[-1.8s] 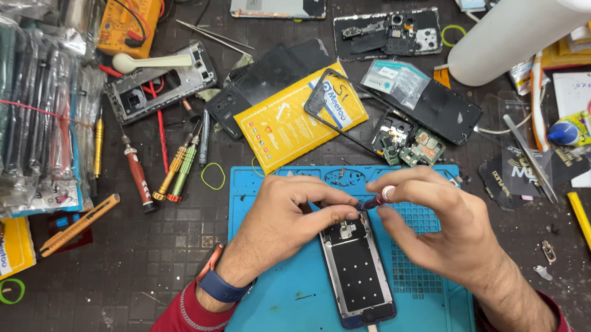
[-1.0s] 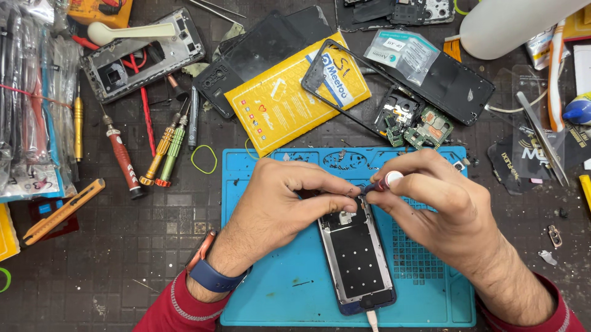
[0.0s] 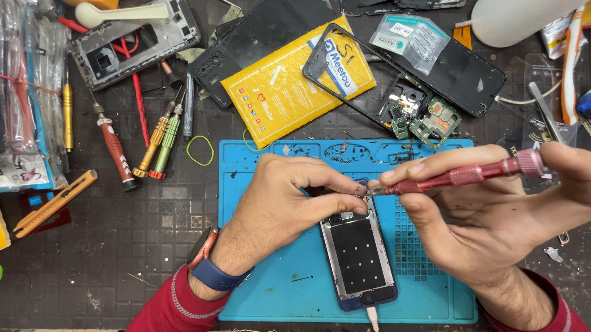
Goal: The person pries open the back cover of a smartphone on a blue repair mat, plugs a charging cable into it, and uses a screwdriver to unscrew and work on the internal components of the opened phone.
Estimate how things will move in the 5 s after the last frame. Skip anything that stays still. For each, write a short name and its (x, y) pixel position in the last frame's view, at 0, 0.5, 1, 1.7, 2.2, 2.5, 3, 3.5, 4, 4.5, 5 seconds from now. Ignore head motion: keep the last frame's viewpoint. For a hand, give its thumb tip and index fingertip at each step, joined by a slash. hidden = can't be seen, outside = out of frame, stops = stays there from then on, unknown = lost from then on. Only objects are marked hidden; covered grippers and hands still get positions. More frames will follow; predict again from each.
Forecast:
red precision screwdriver: (459, 176) (449, 178) (451, 182) (455, 179) (397, 189) (363, 191) (362, 194) (344, 241) (348, 236) (344, 244) (345, 237)
left hand: (358, 204)/(358, 191) (358, 202)/(358, 193) (357, 205)/(359, 199) (357, 205)/(358, 198) (307, 129)/(300, 136) (268, 110)/(288, 143) (267, 110)/(294, 147) (265, 125)/(293, 152) (329, 144)/(334, 139) (338, 159)/(334, 147) (336, 158)/(337, 145)
right hand: (403, 189)/(455, 158) (403, 193)/(451, 151) (404, 200)/(426, 169) (405, 192)/(458, 149) (366, 204)/(424, 159) (347, 210)/(381, 160) (349, 210)/(380, 166) (337, 246)/(346, 241) (339, 247)/(353, 238) (332, 260)/(346, 249) (332, 246)/(345, 239)

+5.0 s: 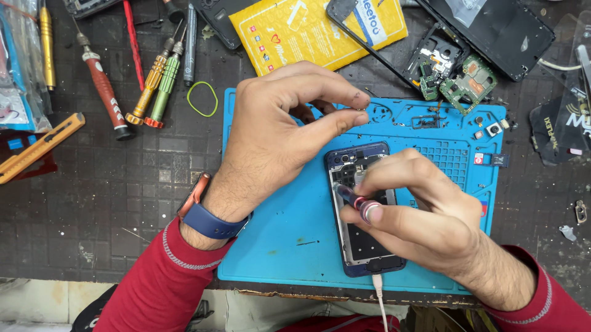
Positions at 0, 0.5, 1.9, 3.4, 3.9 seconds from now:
red precision screwdriver: (359, 203) (363, 200) (351, 199) (485, 154) (468, 172)
left hand: (357, 115)/(359, 101) (360, 124)/(361, 107) (355, 121)/(353, 107) (379, 155)/(374, 141) (377, 152)/(372, 139)
right hand: (343, 212)/(361, 204) (348, 209)/(364, 200) (335, 207)/(354, 199) (422, 154)/(464, 135) (407, 168)/(436, 152)

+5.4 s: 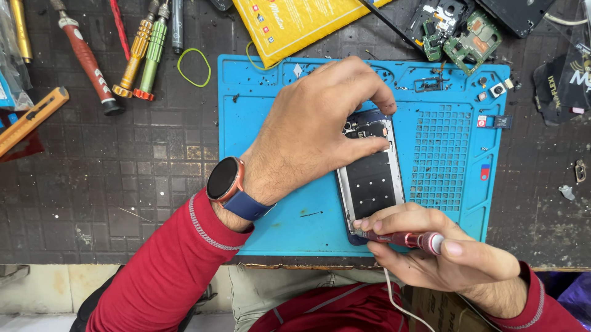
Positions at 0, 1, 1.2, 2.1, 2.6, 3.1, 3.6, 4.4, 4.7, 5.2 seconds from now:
red precision screwdriver: (403, 239) (375, 278) (374, 288) (361, 291) (363, 287) (362, 285) (357, 292) (369, 285) (367, 286) (537, 196)
left hand: (382, 146)/(383, 107) (385, 153)/(380, 115) (383, 153)/(379, 115) (378, 155)/(386, 133) (379, 157)/(385, 135) (379, 156)/(383, 132) (381, 158)/(381, 133) (383, 156)/(381, 132) (382, 156)/(379, 132) (364, 234)/(413, 177)
right hand: (414, 256)/(390, 233) (375, 286)/(383, 261) (371, 305)/(378, 274) (354, 301)/(369, 263) (346, 304)/(369, 261) (356, 308)/(370, 258) (348, 279)/(363, 264) (352, 285)/(374, 261) (356, 279)/(369, 251) (472, 193)/(518, 188)

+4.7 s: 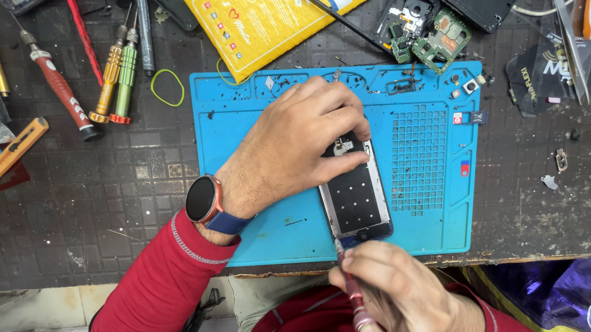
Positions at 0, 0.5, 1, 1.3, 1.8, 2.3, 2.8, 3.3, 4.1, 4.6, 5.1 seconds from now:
red precision screwdriver: (354, 290) (516, 190) (517, 104) (511, 109) (437, 139) (437, 133) (439, 135) (439, 133) (442, 137) (436, 183) (420, 186)
opened blue smartphone: (354, 184) (354, 193) (352, 192) (341, 186) (319, 170) (316, 166) stops
left hand: (361, 159)/(356, 137) (349, 239)/(391, 180) (341, 233)/(359, 176) (334, 228)/(334, 169) (324, 212)/(328, 149) (323, 215)/(358, 163) (322, 218)/(366, 167) (322, 218)/(365, 169) (324, 222)/(370, 175) (325, 221)/(368, 175) (325, 216)/(367, 168)
right hand: (344, 283)/(354, 255) (454, 190)/(497, 183) (479, 106)/(576, 100) (476, 111)/(572, 104) (430, 146)/(474, 95) (425, 137)/(467, 95) (424, 139)/(473, 98) (423, 136)/(473, 97) (423, 144)/(481, 107) (400, 177)/(475, 186) (397, 192)/(457, 190)

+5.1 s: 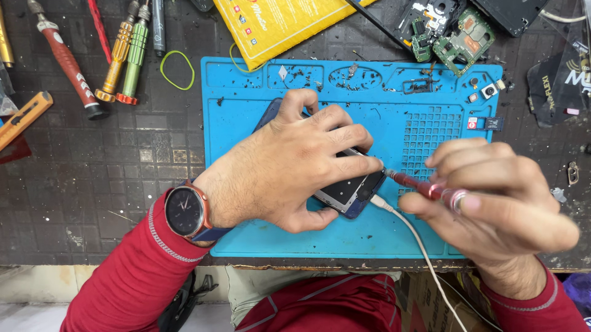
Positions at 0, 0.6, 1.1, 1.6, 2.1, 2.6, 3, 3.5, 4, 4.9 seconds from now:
red precision screwdriver: (428, 189) (424, 199) (417, 198) (430, 192) (431, 191) (430, 189) (424, 195) (566, 98) (538, 105) (440, 126)
left hand: (328, 213)/(375, 167) (330, 211)/(370, 161) (329, 212)/(368, 161) (329, 212)/(369, 162) (329, 212)/(372, 160) (330, 211)/(372, 162) (331, 213)/(372, 163) (331, 212)/(369, 160) (332, 211)/(371, 161) (379, 202)/(376, 166)
right hand: (404, 194)/(468, 196) (400, 202)/(444, 217) (404, 211)/(436, 210) (405, 189)/(477, 197) (413, 187)/(475, 194) (410, 188)/(477, 194) (392, 191)/(451, 199) (549, 117)/outside (521, 117)/(585, 77) (427, 128)/(480, 87)

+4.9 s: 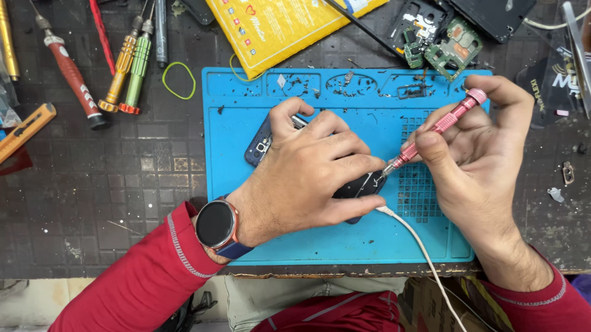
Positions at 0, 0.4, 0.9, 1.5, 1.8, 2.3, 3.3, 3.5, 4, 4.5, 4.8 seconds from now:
red precision screwdriver: (436, 130) (435, 129) (438, 128) (445, 135) (445, 135) (444, 158) (431, 170) (431, 170) (411, 193) (412, 214) (411, 213)
left hand: (379, 206)/(374, 170) (370, 186)/(363, 178) (366, 187)/(361, 181) (365, 179)/(360, 175) (364, 178)/(358, 175) (360, 175)/(358, 173) stops
right hand: (423, 132)/(472, 92) (423, 127)/(470, 91) (424, 128)/(474, 93) (429, 133)/(488, 102) (428, 132)/(488, 103) (416, 161)/(490, 124) (398, 183)/(466, 143) (399, 181)/(465, 146) (390, 201)/(443, 171) (390, 227)/(416, 193) (396, 230)/(429, 199)

